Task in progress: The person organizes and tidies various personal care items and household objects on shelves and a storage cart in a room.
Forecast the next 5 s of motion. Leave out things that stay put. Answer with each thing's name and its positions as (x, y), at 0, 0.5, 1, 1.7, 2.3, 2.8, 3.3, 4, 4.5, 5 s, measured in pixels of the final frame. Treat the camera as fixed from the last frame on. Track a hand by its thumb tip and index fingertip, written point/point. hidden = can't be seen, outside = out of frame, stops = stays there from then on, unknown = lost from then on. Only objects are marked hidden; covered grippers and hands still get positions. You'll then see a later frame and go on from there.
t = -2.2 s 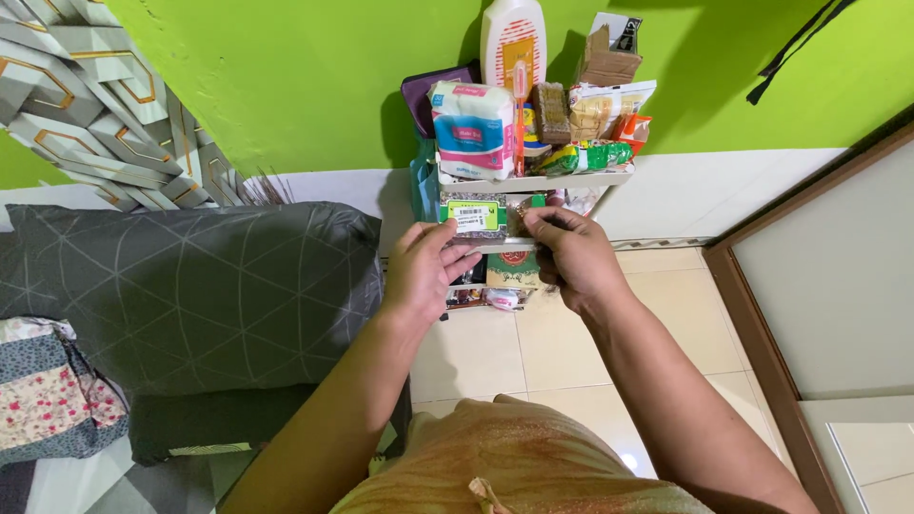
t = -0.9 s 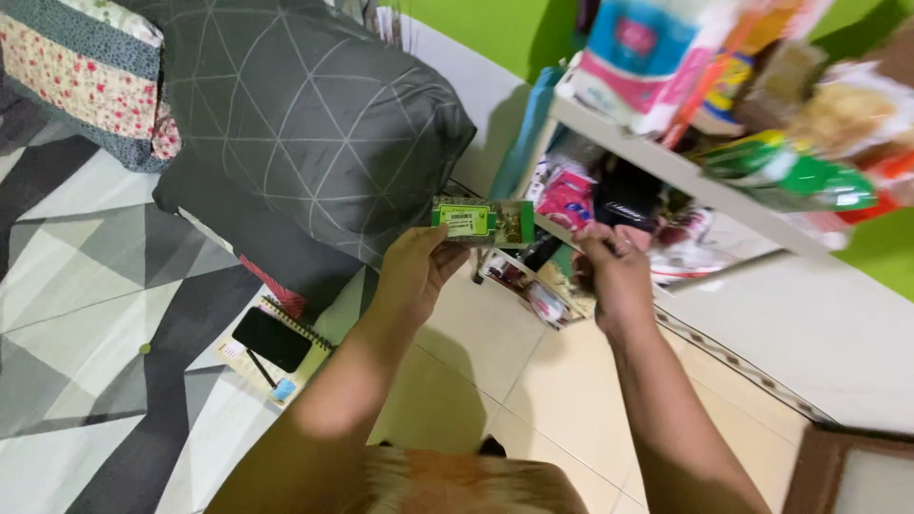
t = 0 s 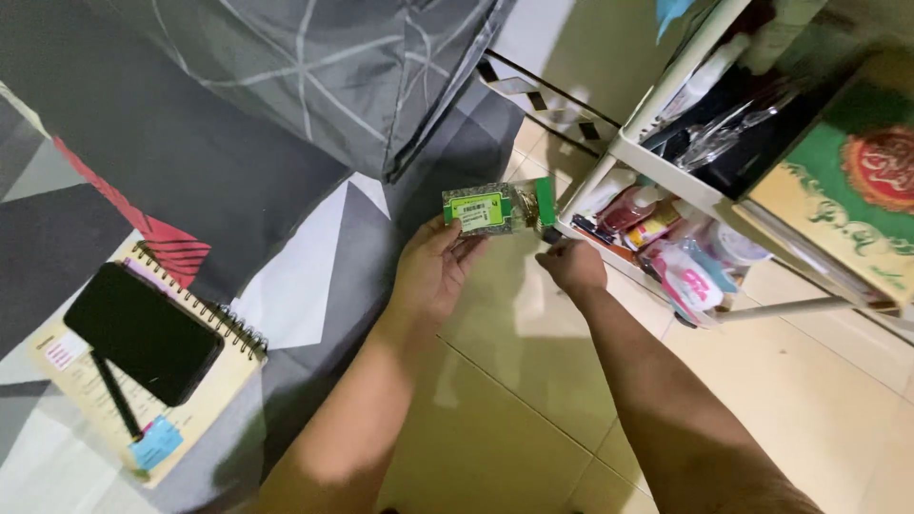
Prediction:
small green patterned box with barcode label: (494, 208) (484, 215) (487, 214) (485, 214) (477, 155) (494, 160) (506, 186) (534, 224) (556, 229) (577, 215)
left hand: (455, 222)/(463, 214) (446, 231)/(453, 224) (446, 229)/(455, 218) (445, 231)/(454, 216) (432, 172)/(443, 150) (439, 172)/(454, 142) (446, 197)/(463, 164) (494, 238)/(468, 181) (534, 255)/(490, 187) (554, 252)/(516, 184)
right hand: (538, 252)/(545, 250) (530, 250)/(533, 244) (522, 243)/(531, 245) (517, 237)/(526, 234) (622, 144)/(616, 142) (556, 108)/(551, 103) (633, 152)/(630, 136) (603, 238)/(597, 212) (622, 248)/(620, 213) (658, 220)/(641, 200)

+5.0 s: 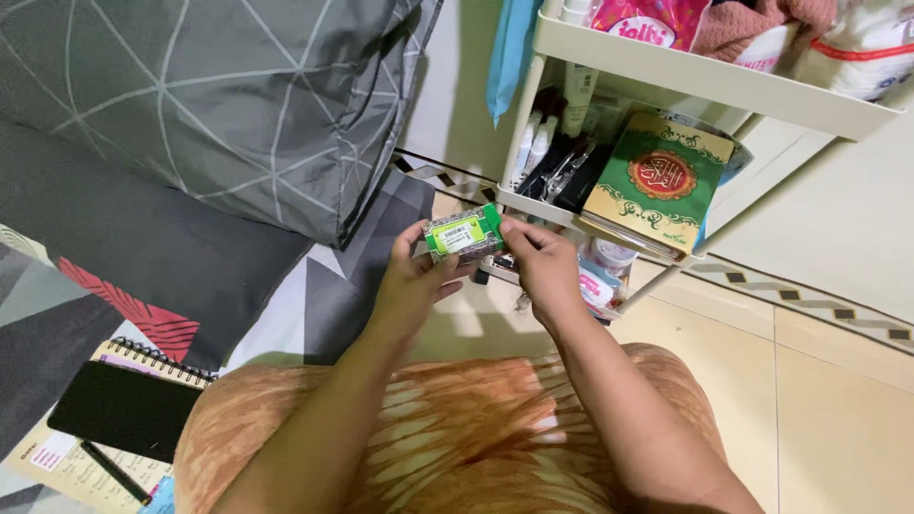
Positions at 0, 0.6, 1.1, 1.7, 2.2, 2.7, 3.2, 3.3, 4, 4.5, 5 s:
small green patterned box with barcode label: (463, 234) (466, 230) (462, 226) (469, 235) (461, 233) (455, 241) (445, 239) (438, 241) (542, 151) (536, 140) (528, 156)
left hand: (452, 256)/(425, 225) (454, 254)/(428, 222) (442, 253)/(419, 218) (452, 267)/(428, 221) (452, 264)/(423, 222) (458, 268)/(427, 228) (446, 258)/(412, 220) (436, 253)/(404, 220) (452, 263)/(401, 242) (462, 270)/(410, 242) (464, 276)/(411, 248)
right hand: (504, 226)/(497, 219) (510, 219)/(504, 214) (512, 213)/(506, 206) (501, 243)/(510, 225) (512, 223)/(503, 214) (492, 234)/(483, 224) (472, 248)/(471, 231) (465, 251)/(465, 233) (553, 158)/(566, 148) (533, 153)/(549, 152) (526, 156)/(540, 151)

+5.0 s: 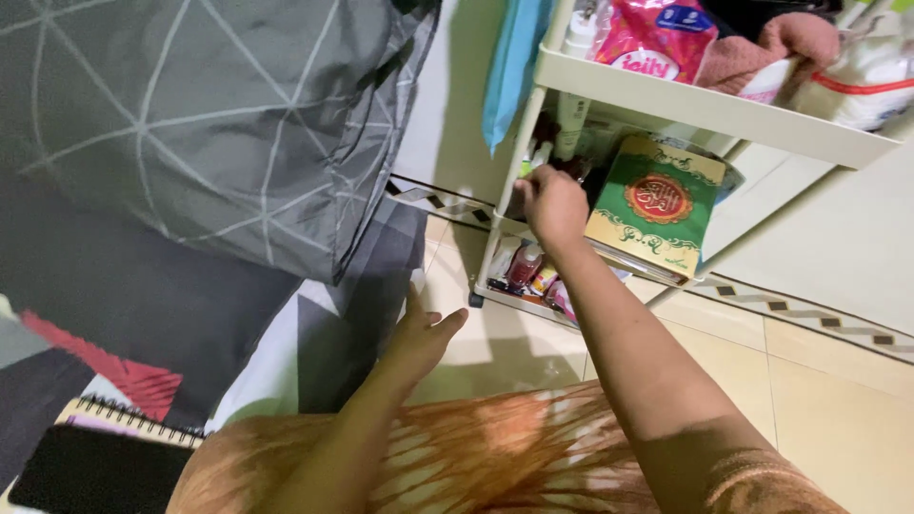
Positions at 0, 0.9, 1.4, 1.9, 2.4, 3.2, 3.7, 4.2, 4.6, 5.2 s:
pink, blue and white plastic packet: (558, 297) (558, 297) (558, 297) (586, 299) (581, 296) (494, 325) (511, 326) (582, 288) (593, 290) (598, 289)
small black cosmetic stick: hidden (407, 291) (404, 318) (401, 345) (398, 373) (430, 330) (442, 322) (440, 332) stops
left hand: (463, 314)/(404, 284) (383, 276)/(441, 281) (416, 291)/(449, 291) (398, 304)/(406, 326) (406, 310)/(411, 332) (462, 327)/(449, 319) (469, 323)/(462, 321) (473, 332)/(450, 316) (475, 343)/(453, 324) (472, 338)/(455, 316)
right hand: (520, 186)/(534, 180) (459, 234)/(445, 250) (421, 321)/(427, 281) (566, 314)/(583, 289) (601, 319)/(605, 288) (525, 302)/(523, 298) (525, 312)/(527, 291) (602, 290)/(597, 279) (618, 289)/(615, 287) (613, 289)/(624, 273)

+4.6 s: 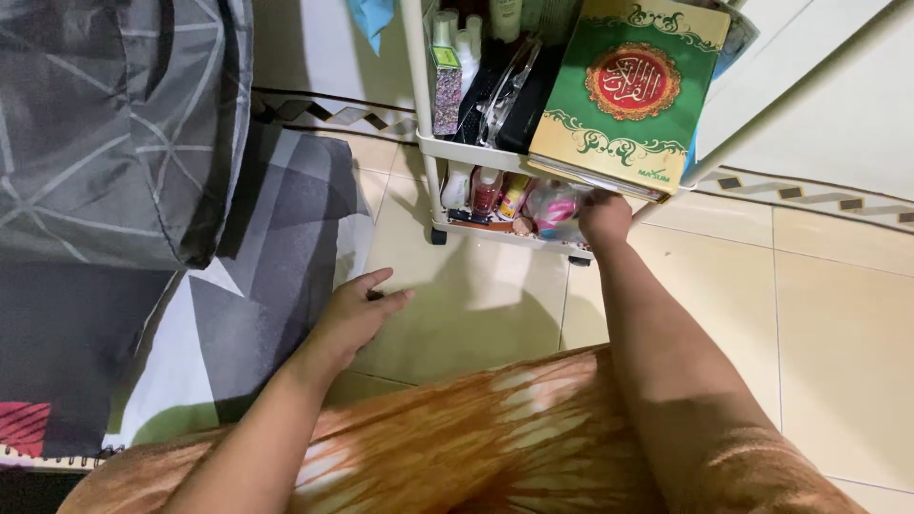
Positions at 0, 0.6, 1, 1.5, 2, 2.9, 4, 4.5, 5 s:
pink, blue and white plastic packet: (556, 208) (558, 211) (572, 224) stops
small black cosmetic stick: (374, 294) (374, 290) (368, 281) (400, 298) (401, 295) (441, 278) (434, 295) (434, 300) (428, 283)
small yellow bottle with white cap: (514, 196) (514, 196) (514, 196) (514, 196) (514, 196) (484, 204) (493, 203) (497, 194) (502, 198)
left hand: (410, 296)/(391, 274) (406, 292)/(389, 266) (399, 279)/(390, 261) (427, 294)/(423, 282) (429, 291)/(427, 282) (455, 279)/(450, 270) (447, 298)/(442, 290) (451, 303)/(442, 293) (443, 284)/(437, 278)
right hand: (589, 201)/(586, 199) (580, 204)/(593, 183) (509, 214)/(518, 206) (474, 198)/(487, 189) (493, 175)/(508, 166) (486, 194)/(499, 178) (509, 185)/(507, 173) (509, 178)/(512, 164) (509, 203)/(520, 187)

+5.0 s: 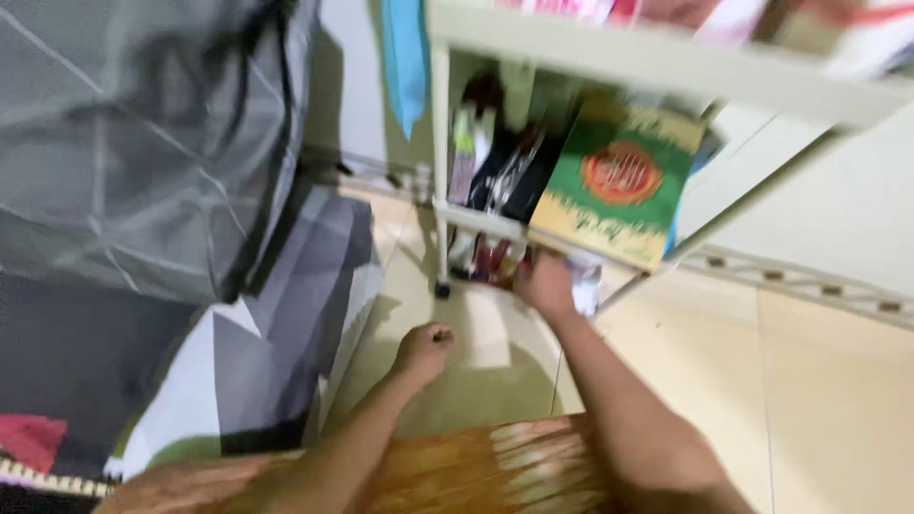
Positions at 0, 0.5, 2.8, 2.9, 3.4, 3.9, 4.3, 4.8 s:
clear bag of cotton pads with red stripe: (843, 29) (843, 29) outside outside (543, 290) (519, 252) (499, 247) (513, 256)
white cotton pad: hidden hidden hidden hidden hidden (532, 365) (300, 264) (314, 306)
small black cosmetic stick: (440, 337) (361, 330) hidden hidden (453, 442) (448, 399) (218, 353) (306, 357)
left hand: (454, 339)/(449, 333) (383, 322)/(389, 315) unknown
right hand: (522, 267)/(532, 253) (560, 263)/(549, 264) outside outside (643, 299)/(657, 303) (603, 277)/(611, 279) (594, 274)/(611, 272) (616, 282)/(634, 274)

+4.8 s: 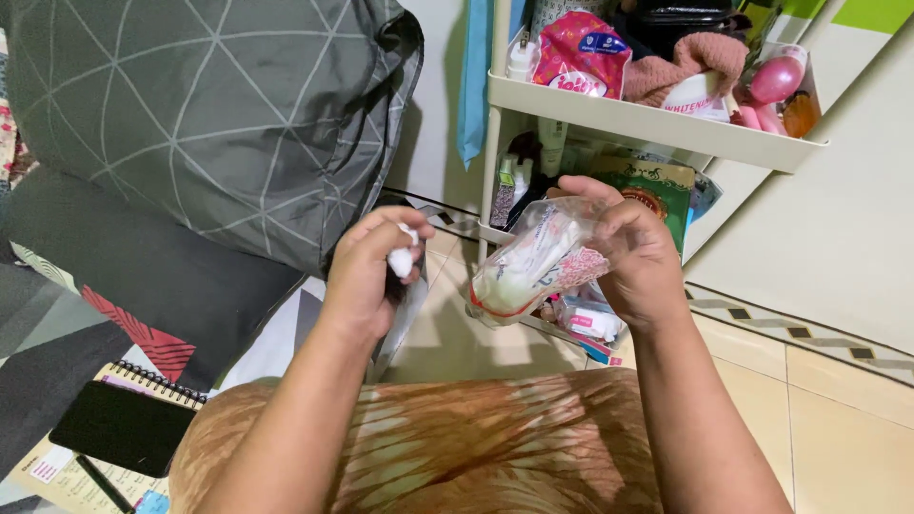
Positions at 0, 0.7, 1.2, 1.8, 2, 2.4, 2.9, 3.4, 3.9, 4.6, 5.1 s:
clear bag of cotton pads with red stripe: (537, 263) (511, 257) (493, 242) (495, 226) (499, 226) (499, 241) (507, 233) (521, 227) (511, 249) (468, 306) (448, 337)
white cotton pad: (403, 254) (463, 212) (449, 196) (402, 194) (421, 217) (430, 226) (441, 235) (392, 204) (442, 225) (413, 282) (400, 313)
left hand: (408, 236)/(410, 217) (499, 208)/(497, 218) (477, 185)/(478, 198) (439, 187)/(434, 164) (447, 218)/(461, 202) (463, 283)/(455, 260) (465, 248)/(458, 240) (443, 197)/(459, 201) (482, 235)/(464, 215) (452, 280)/(440, 287) (424, 314)/(423, 307)
right hand: (588, 242)/(599, 238) (554, 275)/(564, 191) (522, 272)/(504, 218) (539, 245)/(529, 204) (543, 238)/(537, 201) (539, 243)/(544, 206) (545, 235)/(551, 209) (551, 241)/(558, 224) (543, 265)/(558, 231) (517, 280)/(501, 283) (495, 345)/(487, 343)

